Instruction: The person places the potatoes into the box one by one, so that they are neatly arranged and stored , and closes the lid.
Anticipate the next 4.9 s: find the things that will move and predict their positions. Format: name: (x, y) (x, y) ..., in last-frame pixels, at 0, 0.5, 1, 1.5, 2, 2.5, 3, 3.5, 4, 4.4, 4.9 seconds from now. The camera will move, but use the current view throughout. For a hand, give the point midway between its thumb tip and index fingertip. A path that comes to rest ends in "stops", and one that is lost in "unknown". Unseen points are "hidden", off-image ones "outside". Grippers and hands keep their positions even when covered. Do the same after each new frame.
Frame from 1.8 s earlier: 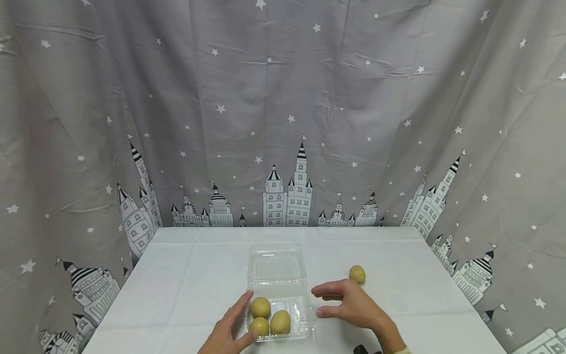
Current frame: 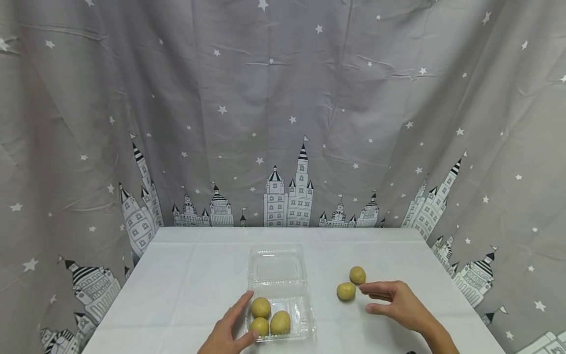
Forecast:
right hand: (352, 296) (353, 295) (350, 293) (346, 292) (345, 291) (344, 292) (342, 289) (337, 287) stops

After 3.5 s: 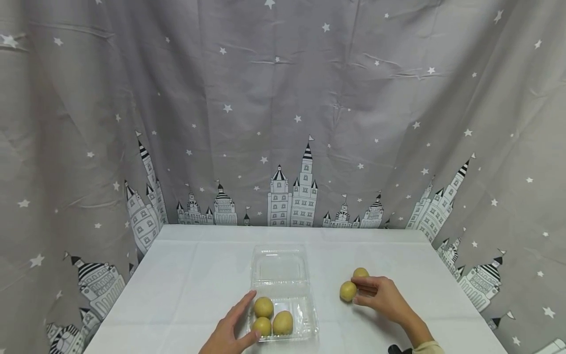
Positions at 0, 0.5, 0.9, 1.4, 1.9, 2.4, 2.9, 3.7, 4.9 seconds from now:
yellow potato: (348, 291) (349, 289) (348, 290) (351, 292) (346, 289) (334, 287) (320, 288) (297, 298) (284, 300)
right hand: (340, 288) (338, 286) (338, 286) (340, 288) (334, 287) (323, 286) (310, 285) (287, 294) (272, 297)

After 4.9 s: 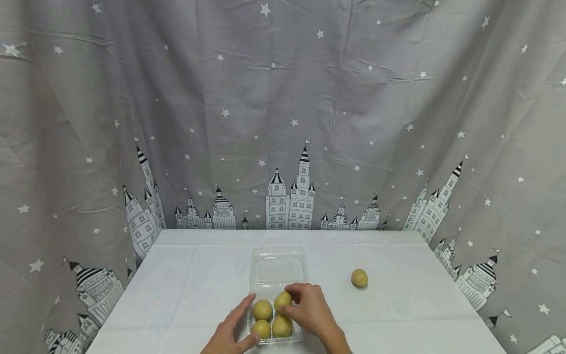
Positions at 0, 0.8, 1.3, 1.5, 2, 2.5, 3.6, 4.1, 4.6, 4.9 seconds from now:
right hand: (271, 299) (268, 300) (270, 302) (271, 303) (273, 303) (284, 298) (322, 298) (337, 298) (348, 292) (352, 288)

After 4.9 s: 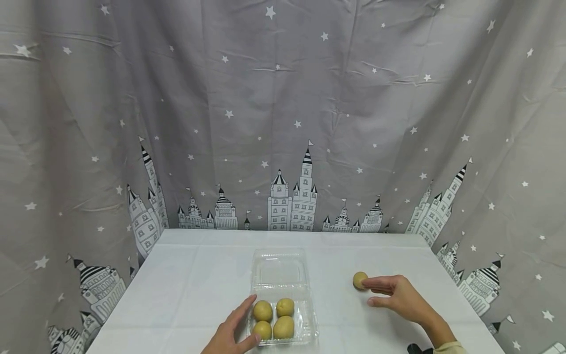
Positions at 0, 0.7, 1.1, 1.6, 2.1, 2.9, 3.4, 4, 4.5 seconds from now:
yellow potato: (360, 280) (360, 280) (360, 280) (360, 280) (361, 281) (358, 276) (344, 269) (323, 282) (310, 299)
right hand: (354, 291) (363, 287) (363, 284) (357, 279) (353, 277) (348, 274) (335, 268) (312, 279) (297, 297)

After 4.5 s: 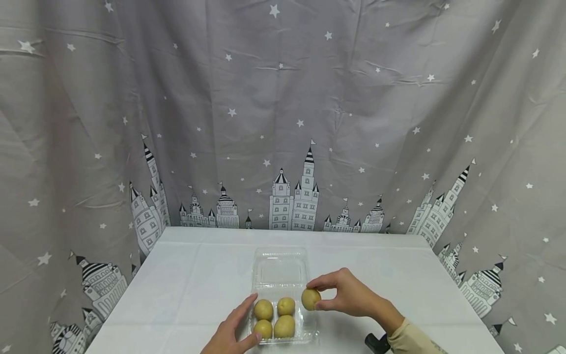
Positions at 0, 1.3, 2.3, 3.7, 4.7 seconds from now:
yellow potato: (311, 299) (301, 317) (303, 312) stops
left hand: (252, 312) (251, 312) (242, 297) (235, 256) (242, 265)
right hand: (299, 297) (290, 318) (296, 278) (302, 257) (308, 269)

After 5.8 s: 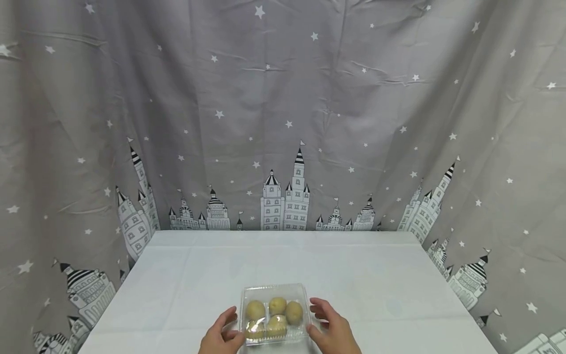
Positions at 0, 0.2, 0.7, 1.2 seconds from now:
right hand: (296, 312) (298, 316) (298, 333) (296, 332)

